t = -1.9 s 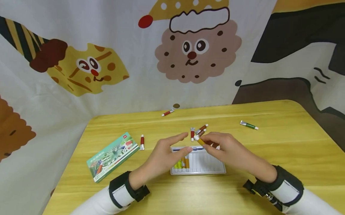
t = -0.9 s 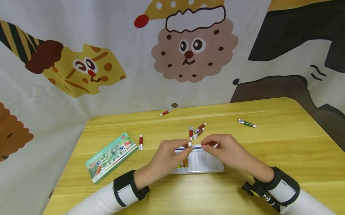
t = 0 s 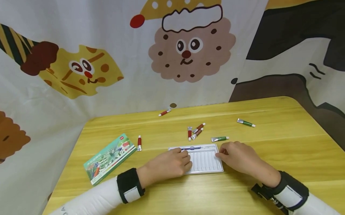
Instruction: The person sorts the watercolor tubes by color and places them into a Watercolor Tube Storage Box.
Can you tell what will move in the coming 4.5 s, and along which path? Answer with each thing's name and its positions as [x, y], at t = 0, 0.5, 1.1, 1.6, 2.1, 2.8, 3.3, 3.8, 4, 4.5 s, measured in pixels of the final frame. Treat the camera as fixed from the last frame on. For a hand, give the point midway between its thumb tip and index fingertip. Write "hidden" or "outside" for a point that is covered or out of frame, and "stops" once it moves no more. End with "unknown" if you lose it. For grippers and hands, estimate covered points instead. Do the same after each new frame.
left hand: [187, 165] [188, 168] [187, 165] [189, 167] [189, 165] [188, 162] [186, 157] [145, 138] [138, 142] [141, 145]

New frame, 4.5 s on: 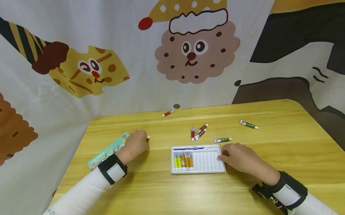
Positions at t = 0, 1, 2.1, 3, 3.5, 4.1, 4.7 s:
red paint tube: [147, 140] [171, 139] [195, 165] stops
left hand: [145, 144] [174, 142] [197, 163] [195, 163] [199, 164] [198, 166] [193, 152]

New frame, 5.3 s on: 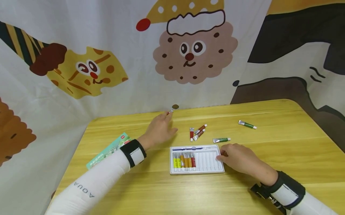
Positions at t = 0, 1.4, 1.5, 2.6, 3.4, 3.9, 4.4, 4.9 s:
red paint tube: [168, 112] [168, 117] [168, 117] [193, 153] [197, 163] stops
left hand: [176, 121] [168, 122] [168, 123] [195, 155] [197, 161] [197, 161] [197, 165] [199, 167]

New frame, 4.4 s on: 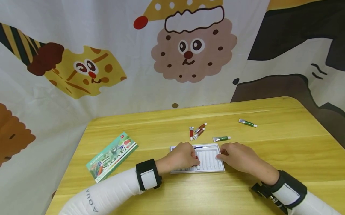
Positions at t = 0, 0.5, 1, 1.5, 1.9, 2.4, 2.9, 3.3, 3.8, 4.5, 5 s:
left hand: [197, 164] [198, 166] [199, 164] [197, 165] [184, 152] [167, 159] [170, 163] stops
right hand: [222, 159] [221, 159] [221, 159] [221, 159] [221, 159] [221, 159] [221, 159] [221, 159] [206, 137] [194, 136] [193, 132]

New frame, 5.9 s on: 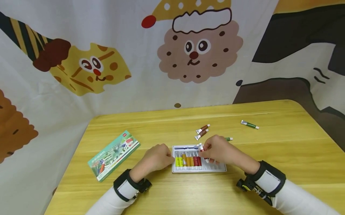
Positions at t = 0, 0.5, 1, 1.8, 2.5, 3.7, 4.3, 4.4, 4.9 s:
crimson paint tube: [204, 152] [203, 160] stops
right hand: [204, 157] [203, 163] [205, 162] [207, 162] [207, 167] [204, 138] stops

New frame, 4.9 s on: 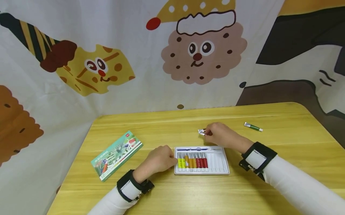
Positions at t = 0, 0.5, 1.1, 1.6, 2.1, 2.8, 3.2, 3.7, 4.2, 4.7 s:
brown paint tube: [206, 134] [213, 138] [212, 159] [210, 162] stops
right hand: [207, 139] [213, 143] [210, 160] [209, 162] [211, 166] [213, 166] [212, 163] [206, 134] [207, 132] [209, 131]

